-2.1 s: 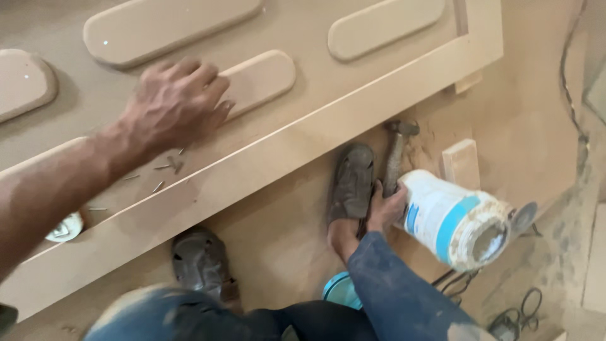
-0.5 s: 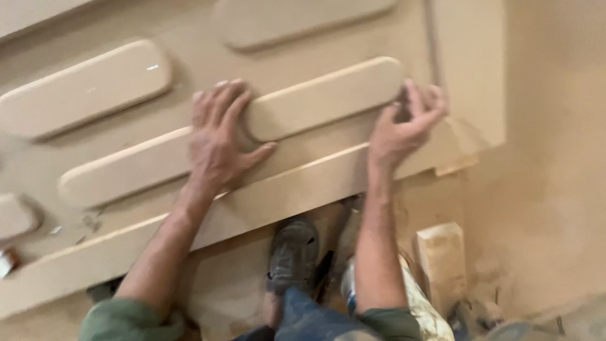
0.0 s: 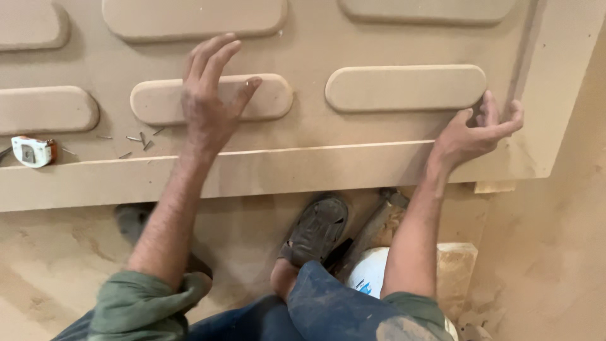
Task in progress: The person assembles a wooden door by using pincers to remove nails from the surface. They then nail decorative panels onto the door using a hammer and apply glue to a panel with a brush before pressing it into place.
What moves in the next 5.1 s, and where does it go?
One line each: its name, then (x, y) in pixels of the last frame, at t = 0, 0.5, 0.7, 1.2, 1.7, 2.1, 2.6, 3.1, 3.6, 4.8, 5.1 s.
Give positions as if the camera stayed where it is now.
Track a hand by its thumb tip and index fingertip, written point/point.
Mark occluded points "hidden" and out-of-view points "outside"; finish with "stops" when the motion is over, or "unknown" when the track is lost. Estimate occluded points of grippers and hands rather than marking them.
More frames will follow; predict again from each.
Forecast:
ball-peen hammer: (375, 225) (375, 225) (375, 225) (375, 225) (375, 225) (375, 225) (375, 225) (375, 225) (389, 257) (484, 258) (432, 232)
oblong wooden panel: (405, 88) (405, 88) (405, 88) (405, 88) (404, 126) (412, 135) (429, 138) (412, 159) (408, 127) stops
left hand: (260, 81)/(238, 43) (239, 42)/(240, 38) (287, 75)/(292, 61) (365, 152)/(383, 101) (358, 134)/(374, 78) (329, 147)/(362, 119) (369, 155)/(386, 123) (391, 159)/(394, 144) (332, 140)/(340, 115) (337, 128)/(342, 122) (353, 122)/(365, 115)
right hand: (473, 113)/(514, 103) (484, 126)/(524, 111) (494, 155)/(546, 148) outside outside outside outside outside (372, 270)/(406, 268) (415, 287)/(450, 256) (386, 270)/(404, 259)

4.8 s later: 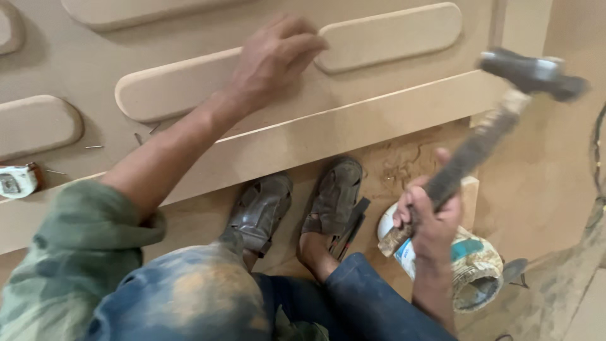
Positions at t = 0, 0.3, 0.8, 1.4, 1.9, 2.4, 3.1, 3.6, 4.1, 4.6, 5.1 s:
ball-peen hammer: (476, 147) (424, 138) (378, 112) (365, 101) (377, 99) (393, 122) (364, 162) (478, 150) (477, 126) (460, 92) (487, 101)
left hand: (315, 58)/(318, 50) (327, 53)/(338, 42) (327, 51)/(334, 19) (326, 52)/(330, 16) (329, 67)/(325, 7) (312, 76)/(308, 18) (132, 138)/(115, 142) (414, 45)/(415, 39) (428, 42)/(430, 33) (427, 43)/(426, 32) (424, 43)/(418, 31)
right hand: (418, 194)/(443, 160) (389, 189)/(402, 176) (361, 154)/(370, 154) (356, 147)/(372, 141) (358, 145)/(368, 143) (370, 158)/(375, 159) (350, 189)/(351, 182) (437, 182)/(434, 173) (431, 159)/(430, 166) (428, 122)/(438, 127) (440, 128)/(439, 133)

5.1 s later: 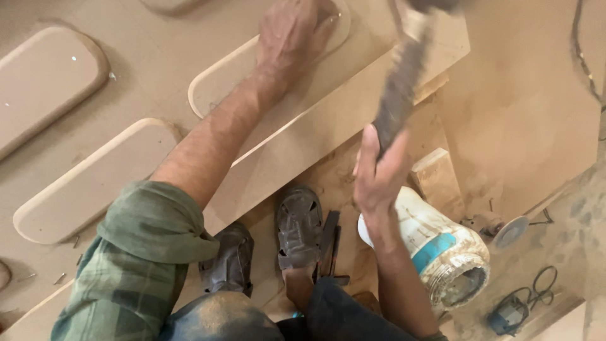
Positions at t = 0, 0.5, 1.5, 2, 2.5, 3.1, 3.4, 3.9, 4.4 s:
ball-peen hammer: (400, 87) (371, 126) (370, 165) (379, 176) (379, 145) (367, 123) (356, 120) (355, 120) (322, 106)
small steel nail: (336, 16) (336, 20) (334, 31) (334, 31) hidden hidden hidden hidden hidden
small steel nail: hidden hidden hidden (240, 157) (269, 99) (295, 47) (293, 50) hidden hidden
left hand: (329, 25)/(318, 14) (277, 44)/(280, 5) (182, 195)/(186, 172) (226, 166)/(237, 144) (286, 39)/(285, 31) (290, 56)/(290, 47) (291, 62)/(295, 49) unknown
right hand: (368, 125)/(374, 124) (350, 160)/(355, 161) (352, 199)/(350, 186) (363, 206)/(362, 192) (364, 186)/(361, 173) (350, 171)/(358, 174) (339, 164)/(351, 167) (339, 161)/(354, 157) (318, 157)/(337, 144)

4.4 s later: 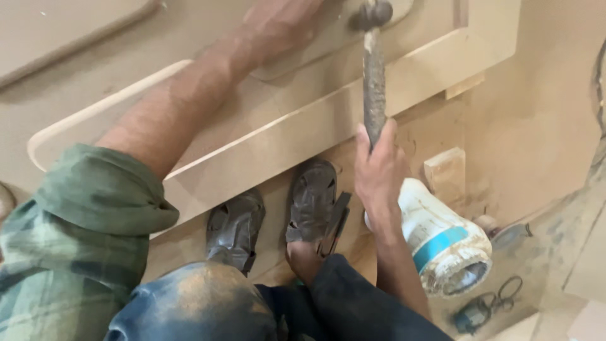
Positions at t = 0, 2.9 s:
ball-peen hammer: (374, 85) outside
right hand: (360, 135)/(378, 127) (322, 42)/(346, 30)

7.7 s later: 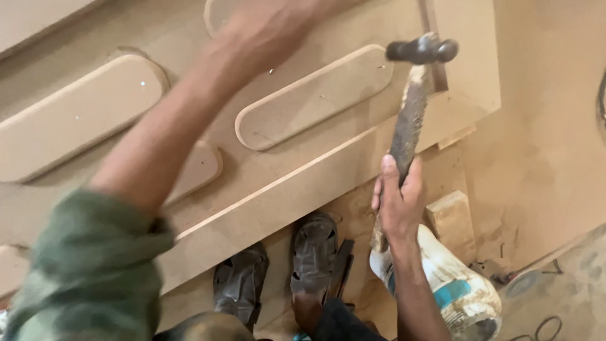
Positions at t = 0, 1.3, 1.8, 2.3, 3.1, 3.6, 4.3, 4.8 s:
ball-peen hammer: (407, 131) (411, 113) (389, 55) (364, 36) (379, 211) (377, 244) (395, 313) (395, 313)
oblong wooden panel: (232, 11) (232, 11) (232, 11) (232, 11) (232, 11) (265, 9) (333, 149) (376, 195)
wooden glue applicator stick: hidden hidden hidden hidden hidden hidden (454, 297) (443, 307)
right hand: (388, 161)/(387, 169) (396, 152)/(392, 146) (372, 100)/(385, 103) (359, 85)/(373, 87) (357, 224)/(373, 223) (350, 252)/(372, 241) (443, 310)/(450, 300) (444, 316)/(446, 308)

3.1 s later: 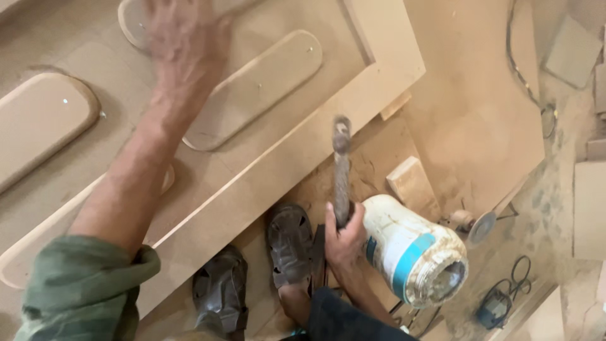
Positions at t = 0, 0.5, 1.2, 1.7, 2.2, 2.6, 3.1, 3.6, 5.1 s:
ball-peen hammer: (341, 180) (351, 216) (367, 265) stops
oblong wooden panel: (189, 9) (205, 34) (313, 168) (363, 213) (393, 232) (430, 249) (423, 249) (392, 223) (360, 223)
wooden glue applicator stick: hidden hidden (438, 253) (431, 266) (419, 268) (418, 287) (417, 293) (360, 217) (431, 216)
left hand: (219, 28)/outside (178, 66)/(151, 27) (230, 175)/(254, 167) (280, 182)/(321, 181) (311, 202)/(329, 185) (358, 229)/(360, 177) (355, 209)/(368, 185) (320, 160)/(362, 169) (309, 184)/(330, 164)
right hand: (330, 203)/(347, 199) (333, 234)/(352, 219) (431, 268)/(436, 257) (434, 275)/(435, 266) (433, 269)/(433, 259) (442, 333)/(446, 317) (406, 319)/(410, 304) (383, 254)/(400, 248) (426, 254)/(431, 237)

